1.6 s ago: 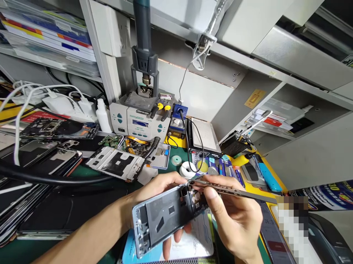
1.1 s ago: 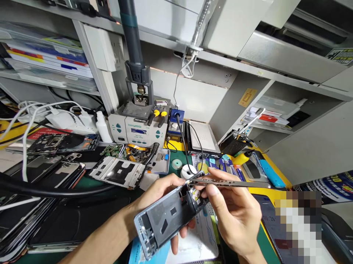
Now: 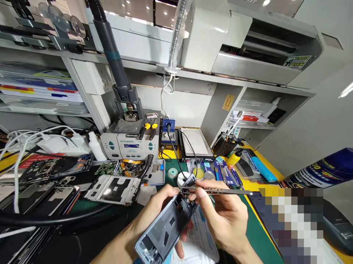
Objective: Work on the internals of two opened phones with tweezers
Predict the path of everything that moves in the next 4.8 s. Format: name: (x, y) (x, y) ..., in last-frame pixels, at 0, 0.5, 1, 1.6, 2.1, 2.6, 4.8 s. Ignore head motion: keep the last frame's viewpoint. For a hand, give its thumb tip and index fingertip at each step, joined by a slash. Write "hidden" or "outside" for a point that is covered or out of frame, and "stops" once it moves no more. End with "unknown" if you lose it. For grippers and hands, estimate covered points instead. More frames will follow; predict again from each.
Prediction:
opened blue phone chassis: (168, 224) (168, 223) (169, 223) (168, 224) (169, 224) (170, 226) (161, 258)
metal tweezers with perforated handle: (216, 191) (216, 191) (218, 190) (216, 190) (220, 182) (224, 173) outside
left hand: (175, 186)/(191, 214) (173, 190)/(191, 206) (173, 189)/(193, 208) (174, 190)/(194, 213) (176, 191)/(192, 221) (173, 193)/(191, 234) outside/(170, 261)
right hand: (200, 192)/(197, 184) (199, 192)/(197, 183) (200, 192)/(199, 183) (199, 193)/(198, 183) (205, 186)/(203, 176) (215, 173)/(211, 169) outside/(270, 262)

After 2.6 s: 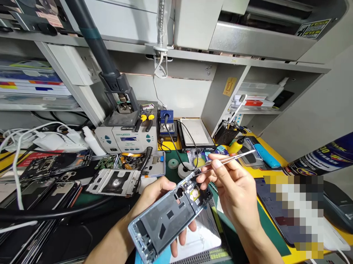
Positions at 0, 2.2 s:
opened blue phone chassis: (170, 215) (163, 244)
metal tweezers with perforated handle: (225, 161) outside
left hand: (173, 184)/(192, 222) (174, 254)/(172, 247)
right hand: (215, 161)/(211, 157) (296, 250)/(272, 245)

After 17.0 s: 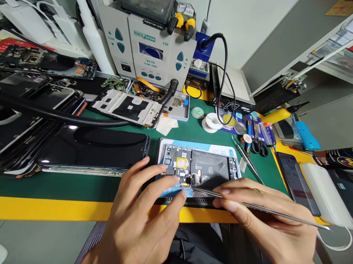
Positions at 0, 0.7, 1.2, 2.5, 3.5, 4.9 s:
metal tweezers with perforated handle: (258, 208) (259, 209) (260, 211) (256, 208) (254, 207) (265, 200)
left hand: (165, 197)/(186, 197) (165, 199)/(187, 197) (167, 199)/(185, 198) (179, 202)/(190, 197) (171, 197)/(186, 196) (184, 192)/(189, 192)
right hand: (228, 199)/(217, 203) (226, 199)/(219, 201) (227, 203)/(218, 203) (222, 202)/(217, 202) (222, 202)/(220, 202) (241, 196)/(244, 194)

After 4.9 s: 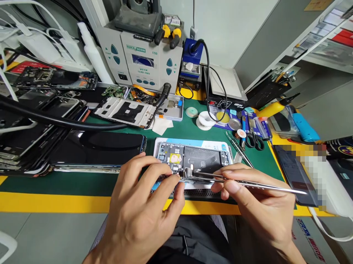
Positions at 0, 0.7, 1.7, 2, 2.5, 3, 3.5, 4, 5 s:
metal tweezers with perforated handle: (245, 184) (242, 189) (244, 183) (239, 183) (238, 186) (237, 186) (247, 214) (265, 255) (300, 257)
left hand: (176, 184)/(180, 183) (176, 182)/(181, 180) (174, 185)/(180, 180) (170, 187)/(178, 182) (170, 185)/(180, 179) (170, 186)/(180, 180) (171, 187)/(179, 180) (171, 187)/(184, 185) (184, 183)/(178, 151)
right hand: (227, 184)/(226, 180) (212, 190)/(210, 186) (218, 183)/(215, 176) (213, 186)/(210, 185) (211, 185)/(207, 185) (212, 187)/(207, 187) (213, 200)/(209, 194) (219, 220)/(227, 207) (242, 213)/(248, 210)

